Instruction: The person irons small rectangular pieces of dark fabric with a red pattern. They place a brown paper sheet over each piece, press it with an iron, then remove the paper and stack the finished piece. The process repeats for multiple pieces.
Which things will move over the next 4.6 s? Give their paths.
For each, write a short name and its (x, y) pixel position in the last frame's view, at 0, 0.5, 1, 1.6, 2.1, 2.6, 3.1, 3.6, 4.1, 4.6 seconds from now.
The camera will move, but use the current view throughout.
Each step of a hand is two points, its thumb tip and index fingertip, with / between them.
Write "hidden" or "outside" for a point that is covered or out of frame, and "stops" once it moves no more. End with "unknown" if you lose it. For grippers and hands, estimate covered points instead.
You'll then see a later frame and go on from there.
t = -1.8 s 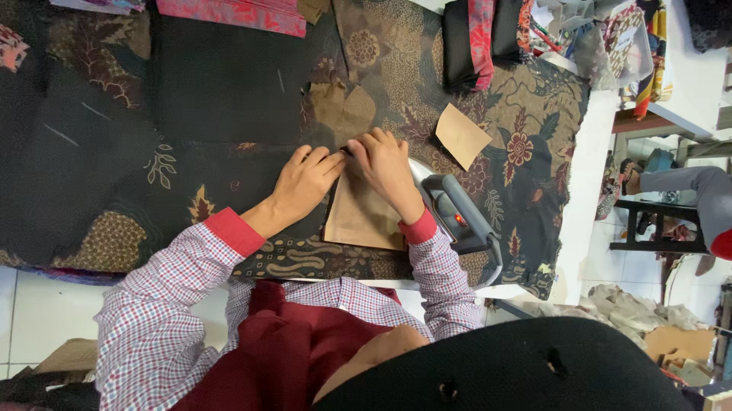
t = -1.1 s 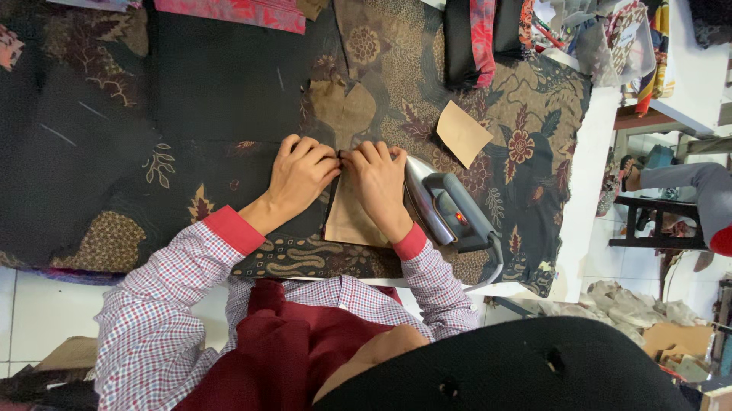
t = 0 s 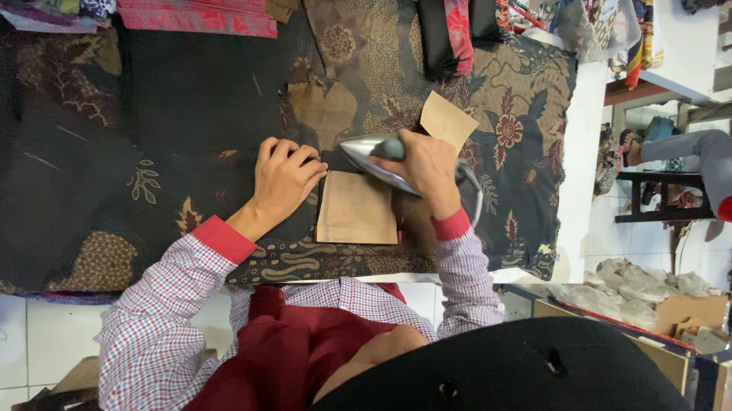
grey electric iron: (395, 162) (381, 172) (459, 190) (557, 166) stops
large brown paper sheet: (357, 208) (357, 208) (357, 208) (357, 208) (357, 208) (357, 208) (357, 208) (360, 206) (466, 171) (469, 166)
small tan paper card: (448, 121) (448, 121) (448, 121) (448, 121) (383, 153) (376, 173) (364, 179) (498, 135) stops
left hand: (325, 172)/(322, 167) (313, 166)/(325, 154) (323, 172)/(326, 160) (323, 175)/(325, 159) (323, 176)/(324, 161) (321, 176)/(320, 161) (314, 168)/(326, 151) (321, 172)/(326, 157) (317, 178)/(317, 169) (302, 226)/(311, 219)
right hand: (371, 159)/(402, 151) (359, 176)/(387, 162) (450, 178)/(467, 171) (462, 173)/(483, 159) (384, 173)/(371, 145) (378, 192)/(356, 168) (357, 198)/(343, 175) (369, 241)/(367, 212) (466, 215)/(465, 199) (443, 214)/(454, 200)

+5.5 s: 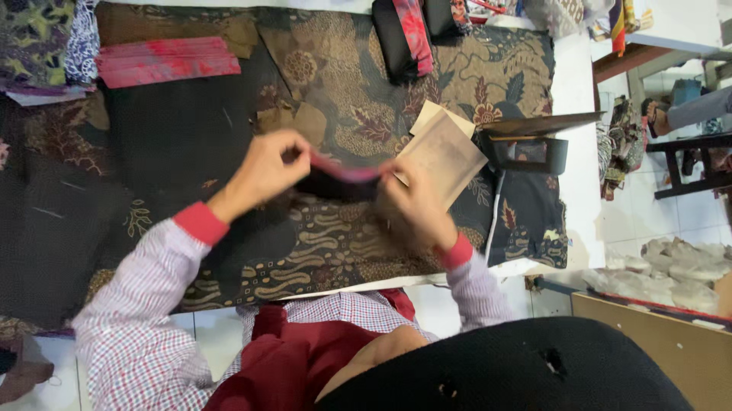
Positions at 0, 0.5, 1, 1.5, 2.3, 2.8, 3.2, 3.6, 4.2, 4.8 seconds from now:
grey electric iron: (528, 143) (528, 143) (528, 143) (528, 143) (528, 143) (528, 143) (523, 150) (478, 184) (410, 243) (530, 154)
black fabric piece with red trim: (343, 180) (333, 85) (331, 80) (315, 104) stops
black fabric piece with red trim: hidden hidden hidden hidden (178, 109) (176, 109) (303, 216) (321, 225) (321, 220) (334, 187)
left hand: (306, 158)/(303, 153) (291, 46)/(285, 50) (292, 41)/(280, 46) (309, 63)/(310, 41) (192, 72)/(179, 59) (188, 74)/(181, 69) (321, 189)/(323, 174) (318, 173)/(313, 162) (317, 177)/(311, 166) (321, 171)/(327, 156)
right hand: (387, 182)/(384, 174) (364, 52)/(369, 39) (374, 69)/(376, 48) (394, 182)/(394, 172) (432, 206)/(433, 197) (489, 195)/(510, 185) (516, 161)/(529, 155) (464, 163)/(496, 163) (399, 226)/(417, 215) (508, 171)/(529, 172)

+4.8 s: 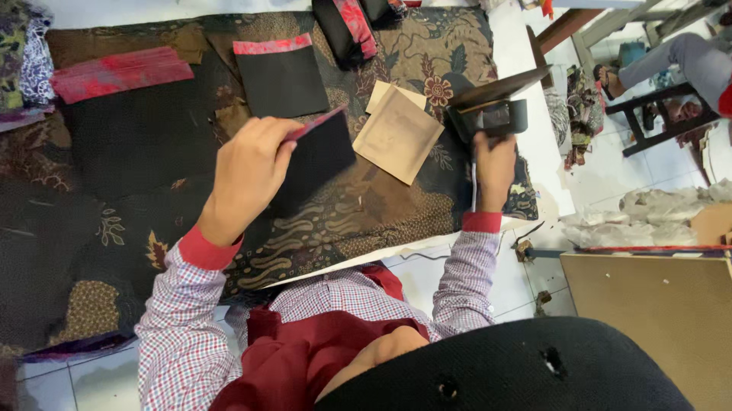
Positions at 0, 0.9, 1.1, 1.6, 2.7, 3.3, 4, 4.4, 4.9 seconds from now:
large brown paper sheet: (398, 135) (333, 152) (311, 180) (311, 189) (313, 189) (315, 191) stops
black fabric piece with red trim: (307, 162) (305, 185) (304, 180) (306, 183) (307, 184) (309, 185) stops
left hand: (291, 147)/(294, 132) (338, 239)/(332, 232) (295, 215)/(289, 212) (294, 224)/(283, 178) (296, 225)/(284, 180) (301, 226)/(286, 181) (317, 231)/(326, 181) (324, 227)/(339, 189) (338, 213)/(368, 182)
right hand: (478, 133)/(497, 131) (371, 193)/(356, 178) (349, 215)/(327, 202) (346, 226)/(332, 211) (347, 219)/(340, 194) (348, 220)/(342, 195) (354, 218)/(352, 193) (365, 222)/(375, 199) (363, 221)/(369, 213)

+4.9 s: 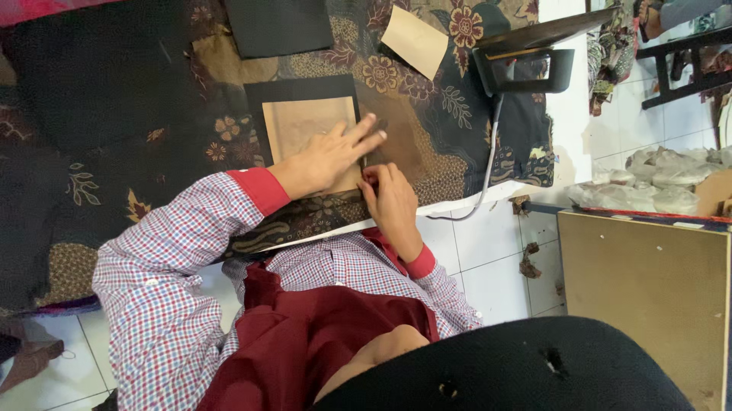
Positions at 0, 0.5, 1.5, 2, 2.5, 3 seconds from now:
grey electric iron: (528, 57) (528, 57) (396, 193) (387, 191) (374, 160) (356, 128)
left hand: (332, 166)/(369, 132) (340, 168)/(364, 152) (333, 174)/(359, 154) (336, 174)/(357, 152) (320, 177)/(339, 142) (316, 175)/(332, 127)
right hand: (360, 181)/(367, 173) (500, 104)/(552, 94) (403, 175)/(424, 175) (397, 176)/(415, 179) (384, 144)/(409, 151) (364, 107)/(390, 109)

